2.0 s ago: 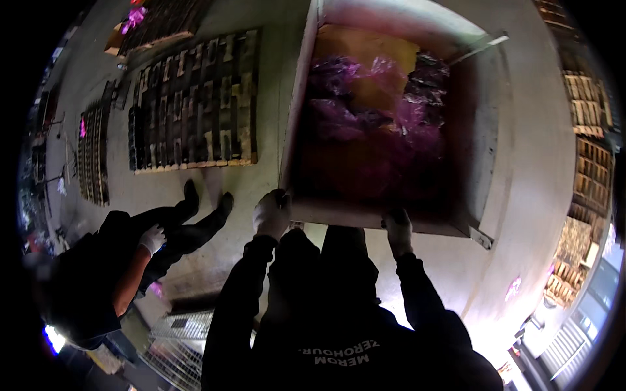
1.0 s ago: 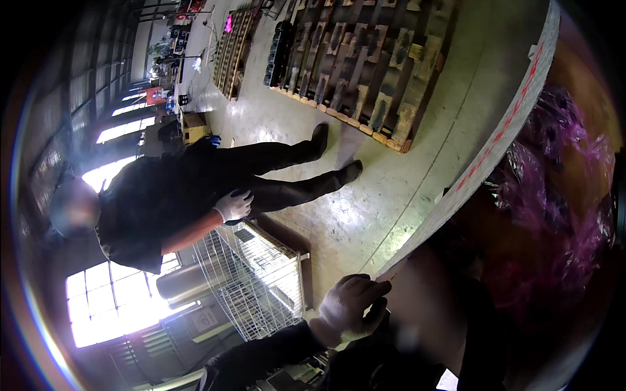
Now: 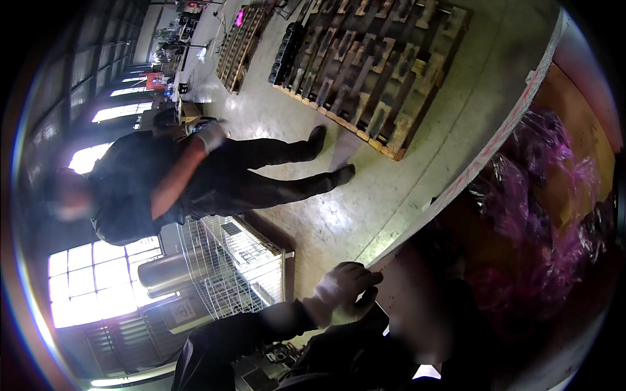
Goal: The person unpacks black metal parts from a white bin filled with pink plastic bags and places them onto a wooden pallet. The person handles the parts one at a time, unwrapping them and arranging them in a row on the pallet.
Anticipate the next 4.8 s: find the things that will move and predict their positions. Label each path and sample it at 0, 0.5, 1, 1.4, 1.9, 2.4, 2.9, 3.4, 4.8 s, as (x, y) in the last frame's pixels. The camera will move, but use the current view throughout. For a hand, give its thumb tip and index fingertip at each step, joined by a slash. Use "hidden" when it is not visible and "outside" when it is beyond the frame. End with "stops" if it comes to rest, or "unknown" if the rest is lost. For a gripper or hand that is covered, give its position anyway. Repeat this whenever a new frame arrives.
black metal part with two mounting flanges: hidden hidden hidden (466, 268) (424, 389) outside outside (259, 389) (280, 379)
pink plastic bag: hidden hidden hidden (465, 264) (427, 387) outside (295, 389) (249, 368) (246, 374)
left hand: (371, 291)/(381, 277) (371, 288)/(381, 275) (377, 284)/(385, 272) (395, 278)/(398, 266) (322, 325)/(361, 290) (229, 321)/(316, 333) (274, 307)/(315, 329) (236, 287)/(273, 288) (242, 321)/(247, 305)
right hand: (439, 257)/(435, 244) (436, 259)/(436, 247) (442, 251)/(442, 242) (461, 291)/(459, 293) outside outside outside outside (173, 309)/(168, 297)

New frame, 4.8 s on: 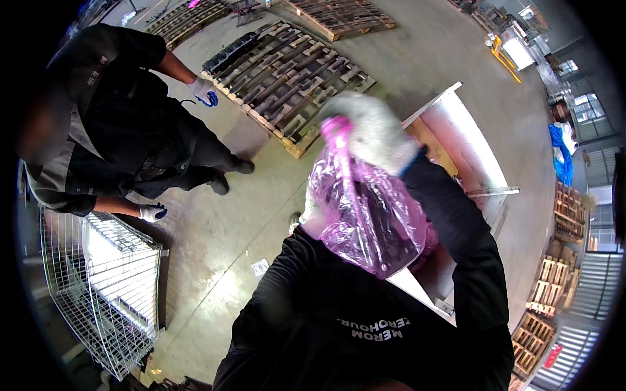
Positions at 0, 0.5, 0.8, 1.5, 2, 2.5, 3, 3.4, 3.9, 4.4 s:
black metal part with two mounting flanges: (372, 220) (351, 199) (361, 194) (365, 181) (359, 194) (378, 200) (383, 202) (398, 209) (402, 207) (427, 207)
pink plastic bag: (367, 207) (358, 203) (360, 191) (352, 171) (344, 180) (366, 178) (383, 177) (403, 187) (397, 176) (356, 186)
left hand: (332, 178)/(339, 162) (278, 165)/(305, 151) (289, 153)/(326, 143) (308, 144)/(349, 142) (294, 148)/(330, 138) (359, 142)/(381, 127) (398, 145)/(402, 120) (390, 205)/(401, 188) (397, 141)/(401, 133) (212, 170)/(218, 171)
right hand: (334, 132)/(329, 121) (446, 283)/(435, 287) (436, 223)/(428, 212) (384, 174)/(381, 165) (418, 200)/(399, 204) (416, 207)/(358, 213) (408, 228)/(362, 224) (402, 228)/(380, 221) (402, 245)/(387, 232) (419, 260)/(410, 230)

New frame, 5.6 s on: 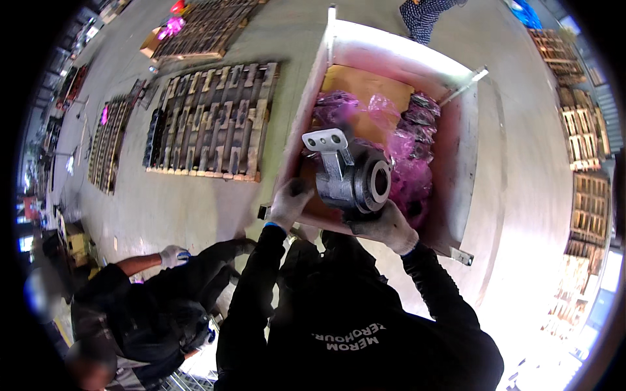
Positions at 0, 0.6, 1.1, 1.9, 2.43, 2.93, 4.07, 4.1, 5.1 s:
black metal part with two mounting flanges: (352, 176) (279, 221) (240, 255) (224, 261) (228, 261) (225, 269) (219, 268) stops
left hand: (311, 192)/(309, 184) (254, 229)/(232, 209) (228, 259)/(215, 249) (215, 268)/(203, 263) (218, 270)/(212, 265) (194, 280)/(193, 262) (184, 278)/(184, 258) (184, 278)/(184, 258) (184, 272)/(185, 255)
right hand: (353, 231)/(350, 208) (306, 252)/(296, 229) (263, 280)/(256, 269) (247, 279)/(245, 274) (250, 280)/(247, 273) (228, 262)/(244, 275) (221, 251)/(234, 275) (220, 252)/(234, 274) (227, 273)/(236, 274)

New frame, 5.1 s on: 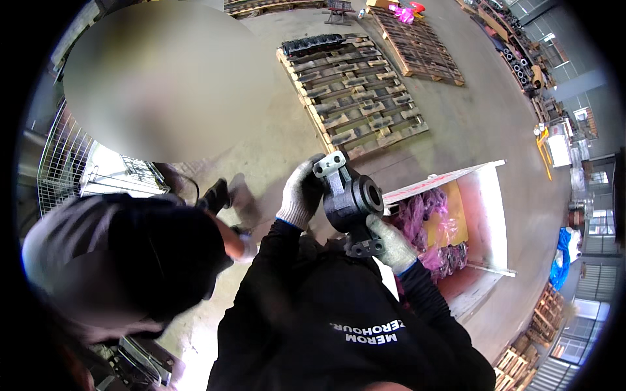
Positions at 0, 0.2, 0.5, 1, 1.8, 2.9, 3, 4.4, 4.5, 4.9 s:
black metal part with two mounting flanges: (350, 203) (361, 197) (372, 176) (366, 102) (318, 36) (308, 65) stops
left hand: (312, 162)/(328, 155) (334, 161)/(343, 159) (353, 152)/(353, 154) (334, 93)/(332, 100) (305, 35)/(306, 42) (303, 59)/(302, 64) (301, 60)/(300, 66) stops
right hand: (370, 217)/(355, 223) (369, 225)/(362, 224) (374, 212)/(368, 212) (365, 136)/(361, 146) (341, 67)/(335, 71) (309, 89)/(307, 90) (308, 87)/(306, 88) (308, 84)/(308, 87) stops

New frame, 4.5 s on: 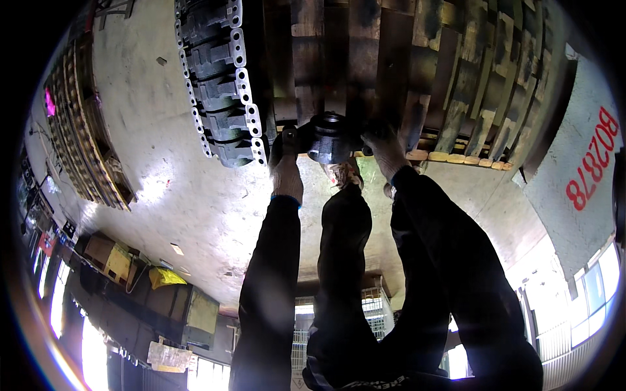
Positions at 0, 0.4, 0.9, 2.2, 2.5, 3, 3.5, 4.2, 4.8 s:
left hand: (288, 139)/(294, 132) (288, 138)/(292, 130) (285, 129)/(293, 122) (308, 219)/(305, 208) (294, 274)/(291, 261) (295, 291)/(298, 284) (356, 287)/(351, 300) (557, 246)/(549, 230) (592, 230)/(591, 214)
right hand: (364, 133)/(366, 125) (368, 125)/(368, 118) (366, 123)/(367, 114) (438, 211)/(447, 199) (466, 284)/(475, 270) (446, 317)/(451, 306) (442, 302)/(443, 296) (497, 309)/(496, 303) (579, 256)/(584, 247)

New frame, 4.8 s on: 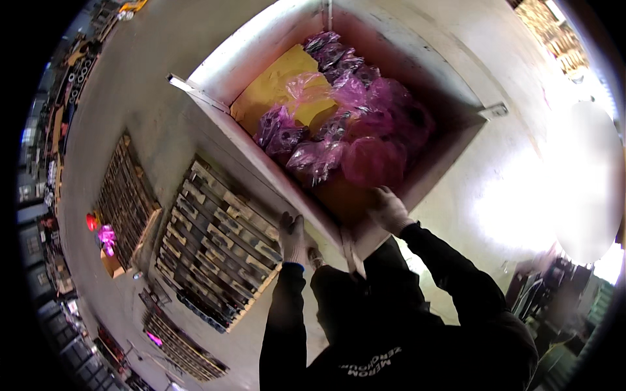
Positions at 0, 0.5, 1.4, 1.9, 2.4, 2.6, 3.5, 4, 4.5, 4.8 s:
black metal part with two mounting flanges: (314, 161) (314, 161) (314, 161) (314, 161) (314, 161) (315, 176) (333, 236) (330, 386) (327, 389) outside
pink plastic bag: (314, 159) (314, 159) (318, 173) (322, 178) (322, 178) (326, 178) (354, 217) (343, 359) outside outside
left hand: (298, 216)/(288, 213) (291, 204)/(282, 212) (296, 209)/(288, 214) (296, 206)/(288, 211) (302, 203)/(294, 207) (302, 200)/(291, 202) (300, 217)/(295, 198) (302, 329)/(303, 307) (294, 360)/(289, 348) (293, 378)/(284, 365)
right hand: (370, 209)/(372, 189) (343, 171)/(342, 151) (336, 171)/(330, 164) (366, 169)/(359, 159) (343, 175)/(339, 168) (341, 181)/(342, 179) (421, 216)/(411, 219) (391, 319)/(383, 312) outside outside

